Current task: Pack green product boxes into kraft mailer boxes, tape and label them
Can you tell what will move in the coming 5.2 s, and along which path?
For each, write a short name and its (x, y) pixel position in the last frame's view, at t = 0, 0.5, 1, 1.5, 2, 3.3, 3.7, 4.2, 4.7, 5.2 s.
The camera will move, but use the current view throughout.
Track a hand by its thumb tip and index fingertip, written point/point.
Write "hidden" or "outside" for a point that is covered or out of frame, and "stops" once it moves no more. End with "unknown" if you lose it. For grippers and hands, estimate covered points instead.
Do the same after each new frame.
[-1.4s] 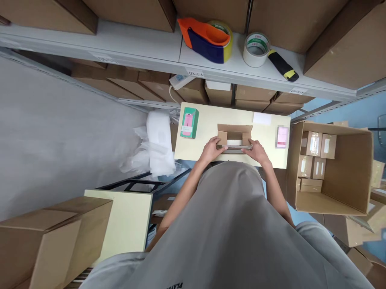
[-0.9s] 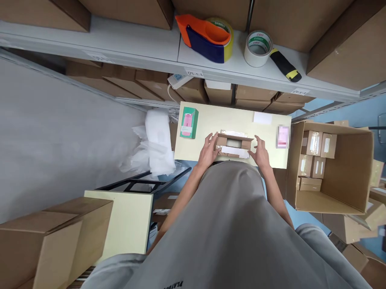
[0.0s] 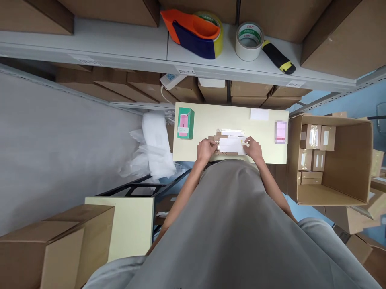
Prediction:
orange and blue tape dispenser with yellow tape: (193, 34) (193, 34) (193, 34) (193, 34) (195, 31) (229, 138) (228, 147) (233, 146) (241, 154) (247, 161)
left hand: (215, 145)/(216, 145) (215, 145)/(217, 145) (212, 141)/(215, 142) (191, 62)/(196, 60) (185, 99)/(191, 95) (223, 142)/(220, 136) (222, 142)/(221, 140) (217, 147)/(217, 144) (217, 163)/(221, 155) (224, 173)/(233, 168)
right hand: (245, 146)/(244, 143) (245, 146)/(244, 142) (243, 142)/(243, 140) (205, 64)/(199, 38) (200, 58)/(202, 44) (226, 147)/(226, 144) (228, 157)/(227, 149) (233, 158)/(237, 155) (245, 158)/(240, 157) (244, 166)/(241, 162)

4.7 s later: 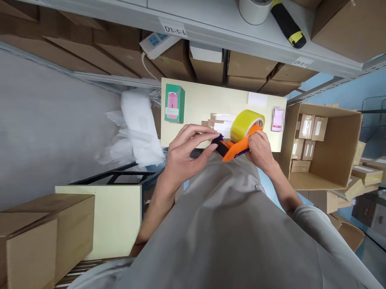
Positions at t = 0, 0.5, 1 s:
orange and blue tape dispenser with yellow tape: (240, 138) (246, 145) (247, 147)
left hand: (216, 144)/(220, 136) (224, 155)/(235, 151) (230, 166)/(232, 165)
right hand: (243, 143)/(238, 142) (243, 151)/(239, 147) (241, 155)/(240, 149)

